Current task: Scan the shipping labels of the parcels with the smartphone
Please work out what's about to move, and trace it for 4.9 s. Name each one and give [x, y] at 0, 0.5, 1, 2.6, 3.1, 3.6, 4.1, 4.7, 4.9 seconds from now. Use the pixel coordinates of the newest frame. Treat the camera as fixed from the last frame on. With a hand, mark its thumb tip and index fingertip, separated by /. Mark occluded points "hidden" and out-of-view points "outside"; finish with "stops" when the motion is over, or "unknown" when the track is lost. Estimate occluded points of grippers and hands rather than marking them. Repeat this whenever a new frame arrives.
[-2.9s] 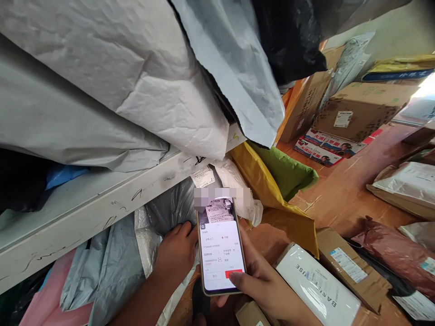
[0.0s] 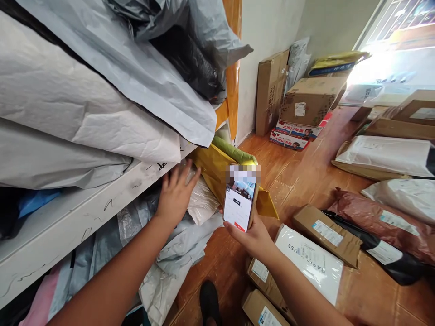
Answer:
smartphone: [240, 199] [220, 199] [224, 182] hidden [196, 229] [195, 224] [196, 223] [196, 226] [196, 228]
white plastic parcel: [200, 201] [196, 187] [191, 185] [179, 194] [173, 186] [170, 188] [166, 190] stops
yellow plastic parcel: [217, 172] [217, 172] [243, 180] hidden [226, 185] stops
left hand: [182, 187]/[192, 172] [187, 183]/[186, 175] [182, 192]/[182, 193] [175, 215]/[184, 213] [184, 227]/[190, 212] unknown
right hand: [224, 222]/[229, 206] [213, 213]/[213, 202] [220, 199]/[220, 181] unknown

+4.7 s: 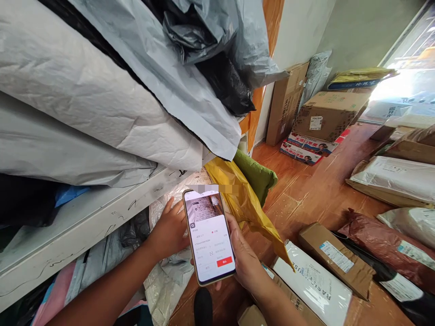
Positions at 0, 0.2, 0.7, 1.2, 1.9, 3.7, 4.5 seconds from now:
smartphone: [209, 235] [210, 237] [213, 240] [216, 240] [216, 240] [269, 298] [235, 201]
white plastic parcel: [177, 195] [176, 194] [180, 193] [183, 193] [183, 193] [190, 217] [190, 217]
yellow plastic parcel: [241, 197] [241, 197] [241, 197] [241, 197] [241, 197] [224, 216] [216, 229]
left hand: [195, 228]/[201, 216] [194, 228]/[200, 217] [193, 229]/[197, 215] [192, 230]/[193, 221] [192, 229]/[194, 221] [191, 195]/[191, 175] [189, 199]/[184, 180]
right hand: [230, 227]/[212, 213] [232, 229]/[213, 213] [216, 275]/[216, 218] [220, 272]/[224, 217] [219, 273]/[220, 220] outside/[262, 269] [263, 193]/[231, 183]

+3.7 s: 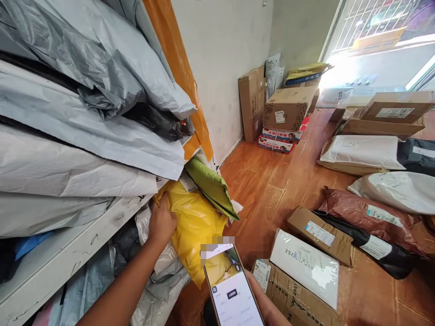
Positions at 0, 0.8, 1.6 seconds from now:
smartphone: [231, 292] [194, 212] [195, 216]
yellow plastic parcel: [193, 226] [184, 240] [182, 240]
left hand: [167, 211]/[165, 192] [165, 216]/[158, 199] [166, 216]/[159, 200]
right hand: outside/[230, 266] [214, 200]/[193, 195] [213, 206]/[193, 200]

